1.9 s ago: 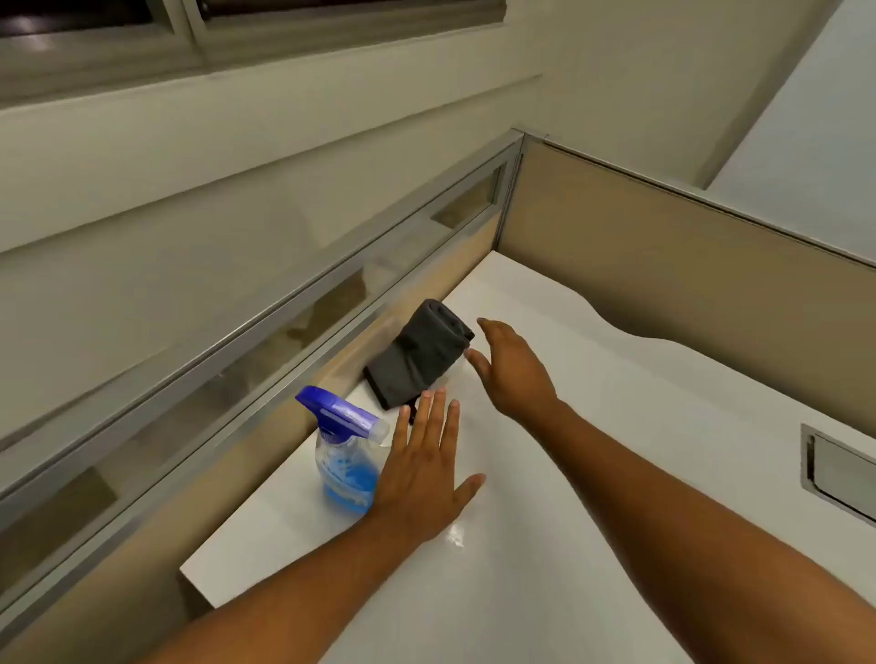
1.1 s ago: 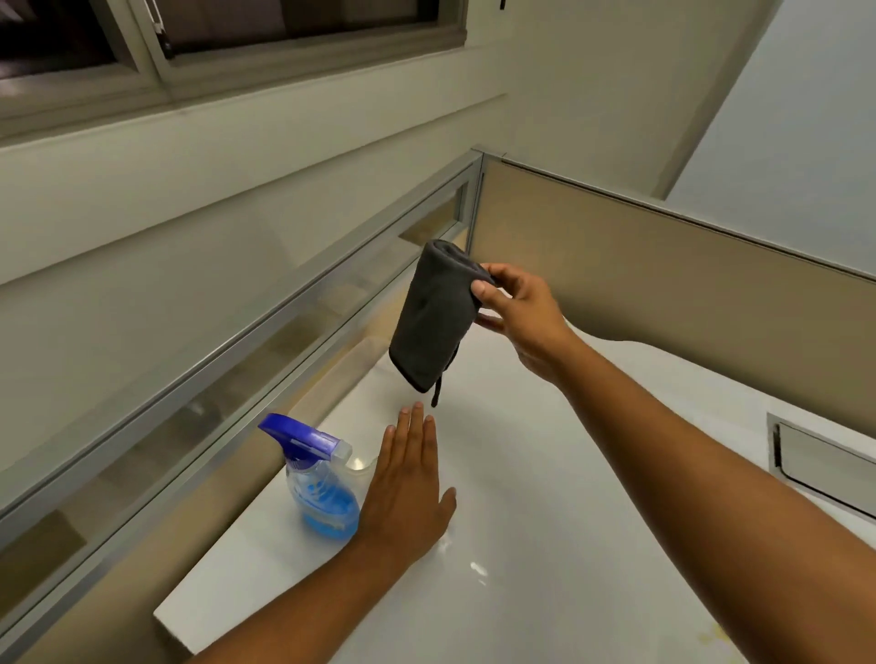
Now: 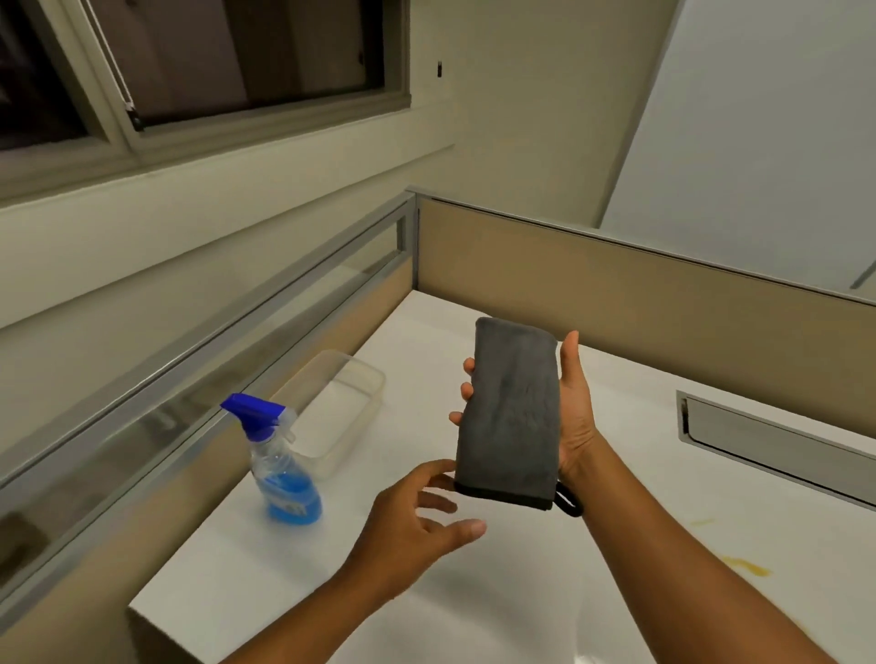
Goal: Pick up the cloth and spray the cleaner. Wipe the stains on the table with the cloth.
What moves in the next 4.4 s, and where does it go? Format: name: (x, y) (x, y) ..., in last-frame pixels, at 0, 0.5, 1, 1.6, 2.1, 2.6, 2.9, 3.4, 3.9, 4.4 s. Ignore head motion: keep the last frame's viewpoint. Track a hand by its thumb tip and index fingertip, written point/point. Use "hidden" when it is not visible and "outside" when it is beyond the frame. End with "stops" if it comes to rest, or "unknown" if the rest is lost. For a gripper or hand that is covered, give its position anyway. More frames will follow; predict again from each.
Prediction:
dark gray folded cloth: (511, 411) (444, 415) (451, 423) (514, 430) (531, 439) (540, 426) (556, 426) (515, 439) (490, 461) (524, 483)
blue cleaner spray bottle: (278, 468) (278, 468) (289, 477) (388, 505) (430, 531) (446, 551) (424, 546) (365, 491) (257, 475) (263, 474)
left hand: (484, 510)/(459, 460) (288, 455)/(231, 413) (316, 441)/(314, 392) (461, 449)/(450, 431) (521, 427)/(499, 420) (550, 448)/(521, 431) (515, 446)/(499, 440) (404, 437)/(392, 441) (272, 409)/(269, 423) (275, 447)/(231, 407)
right hand: (567, 332)/(470, 353) (482, 332)/(408, 355) (488, 341)/(411, 363) (556, 355)/(475, 368) (567, 363)/(494, 375) (584, 364)/(506, 369) (608, 358)/(521, 357) (569, 365)/(490, 363) (538, 382)/(464, 387) (574, 404)/(493, 406)

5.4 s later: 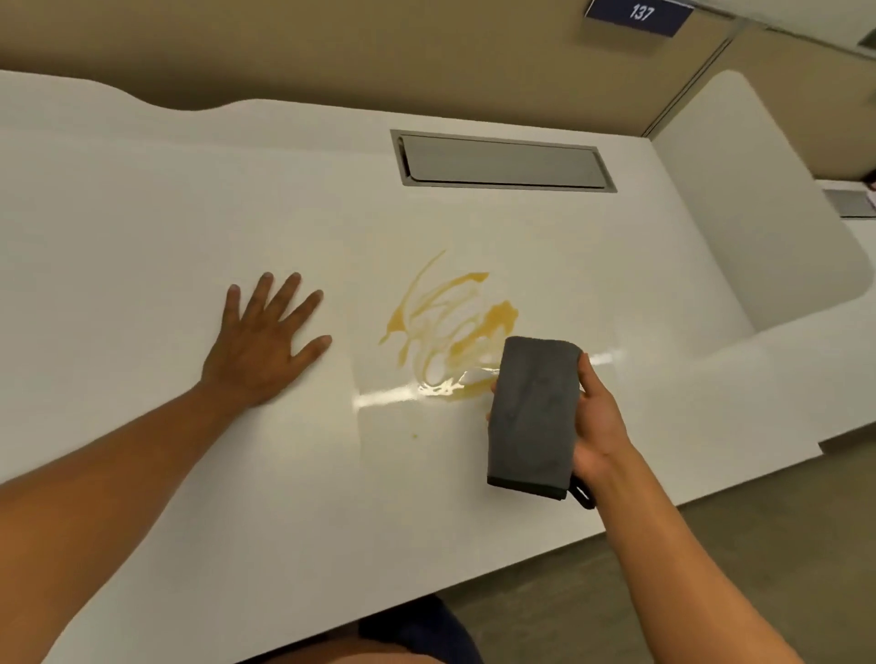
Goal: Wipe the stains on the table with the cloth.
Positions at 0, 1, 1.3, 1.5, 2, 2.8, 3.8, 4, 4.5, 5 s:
dark gray folded cloth: (534, 415) (488, 434) (471, 360) (463, 364) (439, 416) (496, 371) (517, 428) (569, 362) (466, 420) (467, 445)
right hand: (574, 350)/(518, 364) (455, 435)/(465, 392) (439, 352)/(452, 317) (432, 360)/(443, 324) (408, 420)/(409, 378) (468, 358)/(484, 327) (489, 442)/(484, 396) (542, 348)/(552, 319) (434, 429)/(428, 386) (442, 467)/(420, 427)

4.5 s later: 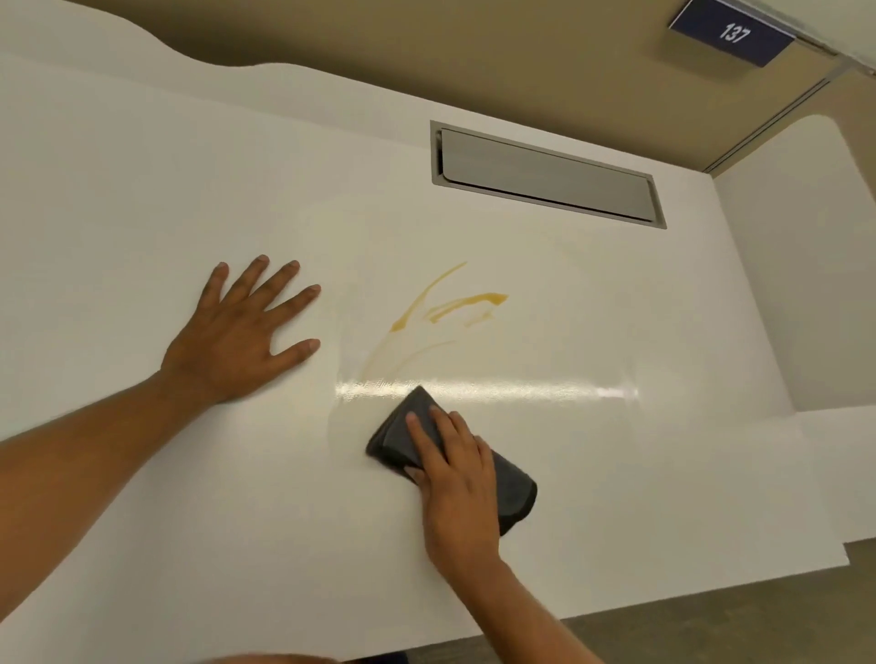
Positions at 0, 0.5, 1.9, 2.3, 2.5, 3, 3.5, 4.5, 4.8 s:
dark gray folded cloth: (452, 461) (447, 492) (501, 517) (533, 377) (473, 454) (522, 325) (530, 339) (466, 288) (426, 459)
right hand: (414, 464)/(416, 415) (414, 510)/(397, 462) (476, 530)/(464, 474) (502, 362)/(519, 328) (443, 463)/(437, 412) (494, 316)/(504, 283) (502, 337)/(504, 302) (434, 291)/(437, 254) (392, 480)/(374, 433)

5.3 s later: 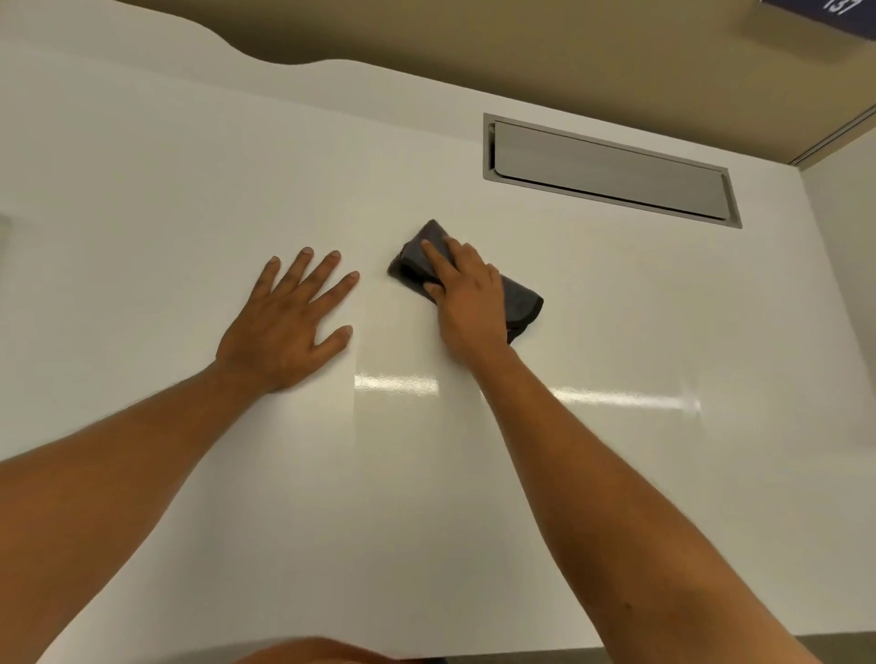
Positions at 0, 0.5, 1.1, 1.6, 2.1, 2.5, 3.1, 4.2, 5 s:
dark gray folded cloth: (465, 282) (566, 431) (468, 455) (649, 364) (540, 468) (629, 320) (490, 506) (530, 344) (455, 432)
right hand: (435, 285)/(434, 246) (530, 431)/(527, 385) (430, 461)/(420, 414) (618, 338)/(629, 304) (513, 477)/(501, 428) (603, 303)/(613, 269) (465, 520)/(442, 476) (507, 345)/(501, 304) (426, 442)/(417, 403)

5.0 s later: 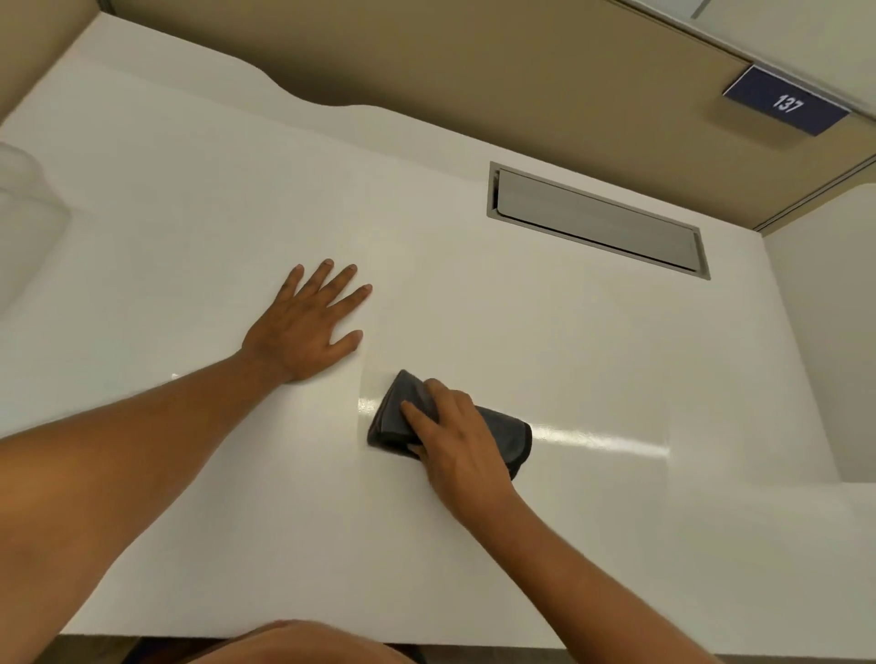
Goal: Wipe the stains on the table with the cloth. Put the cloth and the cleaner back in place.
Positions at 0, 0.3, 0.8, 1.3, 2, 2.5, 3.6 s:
dark gray folded cloth: (450, 427) (450, 433) (418, 417) (248, 286) outside outside outside
left hand: (357, 330)/(364, 282) (353, 331)/(354, 296) (327, 354)/(341, 346) (211, 366)/(249, 311) outside outside outside
right hand: (421, 441)/(416, 403) (392, 435)/(410, 426) (410, 368)/(411, 361) (354, 195)/(325, 201) outside outside outside

